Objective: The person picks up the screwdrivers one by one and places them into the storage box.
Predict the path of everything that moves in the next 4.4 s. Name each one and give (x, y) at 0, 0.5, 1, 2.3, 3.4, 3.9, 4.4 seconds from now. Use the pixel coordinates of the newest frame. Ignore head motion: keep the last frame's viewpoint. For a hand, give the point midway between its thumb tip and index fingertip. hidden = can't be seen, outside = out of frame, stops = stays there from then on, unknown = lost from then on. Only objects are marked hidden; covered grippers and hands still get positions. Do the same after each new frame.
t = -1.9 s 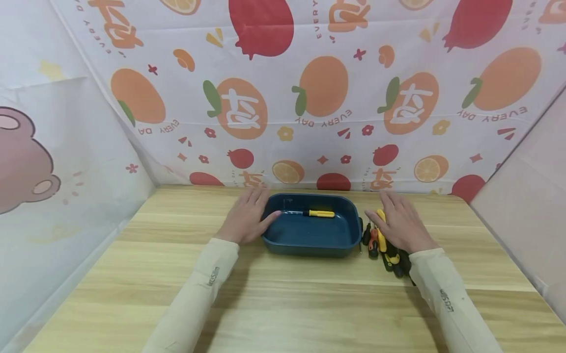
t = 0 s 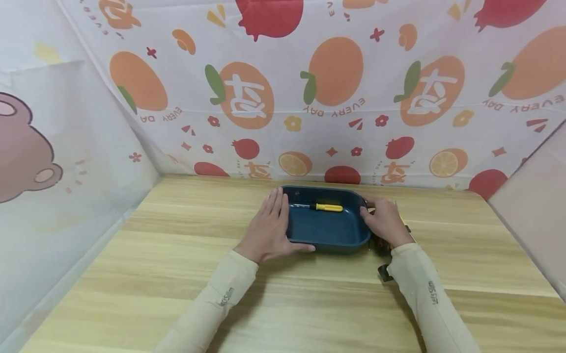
large black screwdriver with yellow accents: hidden hidden (402, 249) (404, 248) (407, 239) (397, 217) (362, 194)
right hand: (346, 201) (345, 201) (375, 202) (389, 237) (391, 230) (379, 216) (346, 198)

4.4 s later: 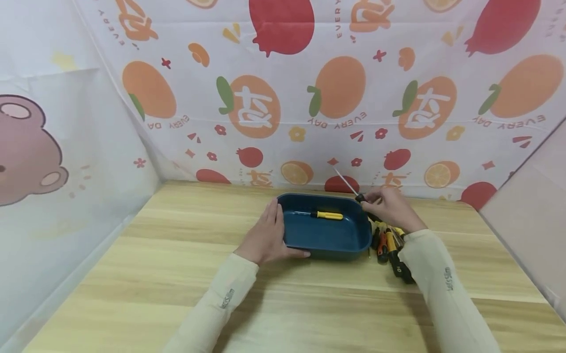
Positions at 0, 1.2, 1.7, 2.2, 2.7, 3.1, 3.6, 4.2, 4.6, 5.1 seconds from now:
large black screwdriver with yellow accents: (363, 201) (322, 221) stops
yellow-handled screwdriver: (400, 231) (400, 231) (400, 231) (400, 231) (400, 231) (400, 231) (400, 231) (394, 221) (394, 220) (396, 211)
right hand: (348, 205) (312, 223) (311, 223) (317, 222) (317, 219) (336, 201) (375, 204) (380, 228) (382, 233) (380, 219)

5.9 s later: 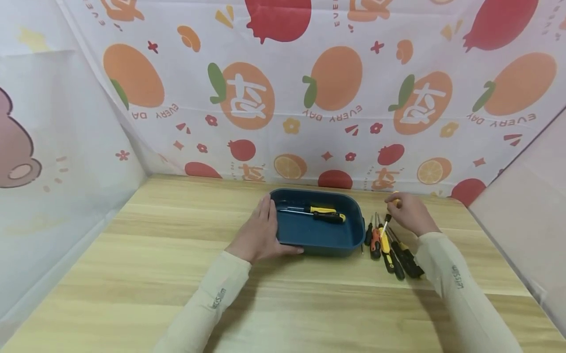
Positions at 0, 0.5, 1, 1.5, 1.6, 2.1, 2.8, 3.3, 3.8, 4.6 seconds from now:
yellow-handled screwdriver: (389, 215) (390, 210) (389, 202) (377, 193) (374, 193) (352, 186) (318, 207) (316, 218) stops
right hand: (374, 205) (379, 208) (377, 202) (367, 197) (363, 196) (344, 193) (313, 212) (311, 221) stops

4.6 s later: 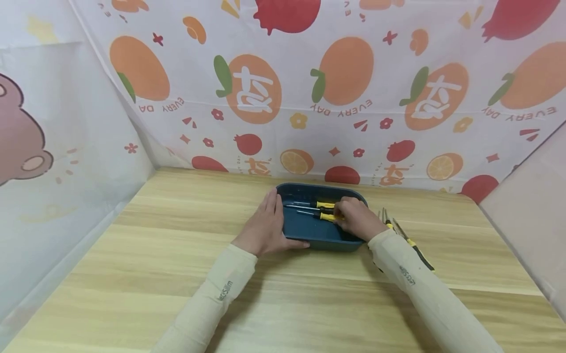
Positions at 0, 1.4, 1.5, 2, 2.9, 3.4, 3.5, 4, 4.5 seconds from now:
yellow and black patterned screwdriver: (416, 248) (416, 248) (416, 248) (416, 253) (416, 242) (398, 216) (393, 213) (350, 199) (323, 210)
right hand: (320, 219) (396, 239) (398, 242) (399, 247) (391, 234) (374, 211) (370, 208) (334, 200) (307, 214)

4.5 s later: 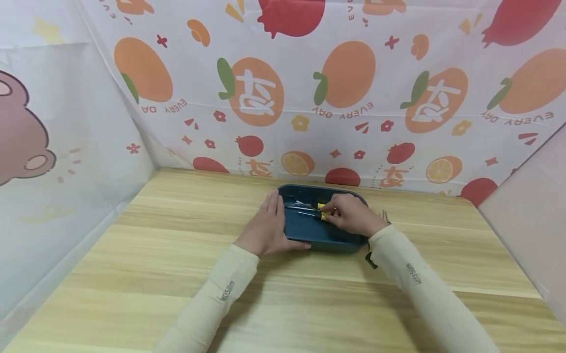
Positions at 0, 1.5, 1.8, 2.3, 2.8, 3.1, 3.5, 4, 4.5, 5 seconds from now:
yellow and black patterned screwdriver: (325, 211) (324, 226) (324, 222) (329, 227) stops
black-handled screwdriver: (411, 258) (411, 258) (411, 258) (411, 258) (411, 258) (411, 258) (411, 258) (412, 260) (413, 262) (406, 238)
right hand: (309, 216) (314, 227) (314, 225) (317, 221) (355, 201) (378, 213) (389, 240) (389, 249) (390, 251) (386, 232)

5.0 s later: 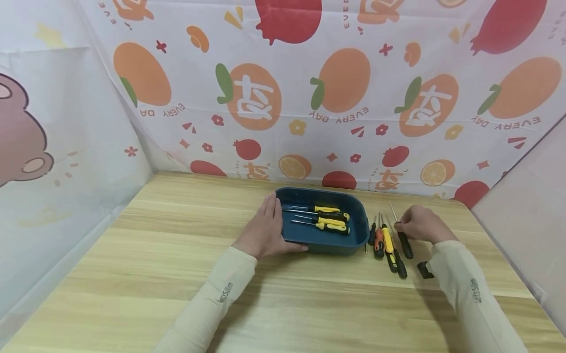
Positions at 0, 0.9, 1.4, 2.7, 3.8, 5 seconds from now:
black-handled screwdriver: (402, 238) (346, 201) (319, 217) (318, 231) (324, 231) (324, 231)
right hand: (383, 233) (330, 203) (306, 222) (302, 233) (336, 205) (387, 254)

